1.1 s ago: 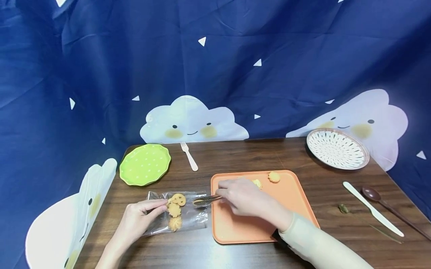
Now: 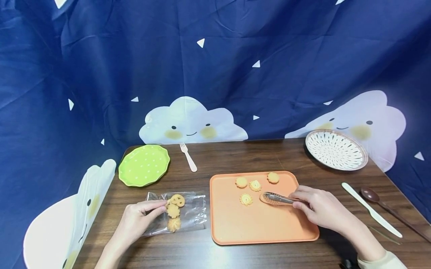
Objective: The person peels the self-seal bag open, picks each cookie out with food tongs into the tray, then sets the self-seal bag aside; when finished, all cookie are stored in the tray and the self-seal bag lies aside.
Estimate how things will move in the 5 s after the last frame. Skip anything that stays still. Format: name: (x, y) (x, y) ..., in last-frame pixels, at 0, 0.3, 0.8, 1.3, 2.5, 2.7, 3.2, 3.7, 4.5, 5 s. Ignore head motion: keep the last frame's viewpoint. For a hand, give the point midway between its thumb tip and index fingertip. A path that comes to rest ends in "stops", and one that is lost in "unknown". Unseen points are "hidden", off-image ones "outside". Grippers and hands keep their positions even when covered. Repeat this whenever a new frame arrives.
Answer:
metal food tongs: (286, 200) (286, 200) (290, 198) (255, 196) (197, 201) (195, 201) (199, 198) (220, 194) (272, 192) (298, 200)
pretzel-shaped cookie: (178, 200) (178, 200) (178, 200) (178, 200) (178, 200) (178, 200) (183, 198) (200, 193) (252, 187) (277, 194)
right hand: (295, 201) (294, 202) (297, 200) (261, 196) (207, 203) (207, 203) (213, 200) (232, 196) (284, 195) (310, 202)

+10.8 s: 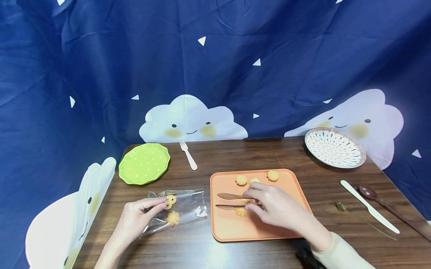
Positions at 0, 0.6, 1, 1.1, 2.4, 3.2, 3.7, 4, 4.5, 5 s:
metal food tongs: (240, 201) (210, 199) (197, 203) (195, 204) (200, 200) (268, 203) (286, 215) (285, 214) (265, 206) (218, 196)
flower-shaped cookie: (173, 218) (173, 218) (173, 218) (173, 218) (183, 210) (242, 211) (260, 219) stops
right hand: (248, 203) (220, 198) (209, 199) (207, 200) (215, 195) (279, 200) (300, 211) (298, 211) (276, 204) (230, 194)

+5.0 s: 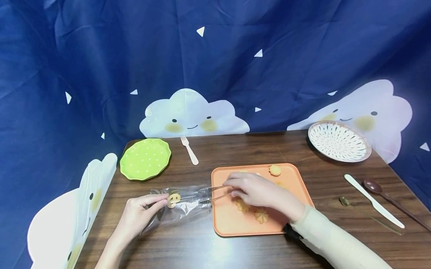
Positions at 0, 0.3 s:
metal food tongs: (220, 192) (203, 194)
right hand: (232, 191) (214, 192)

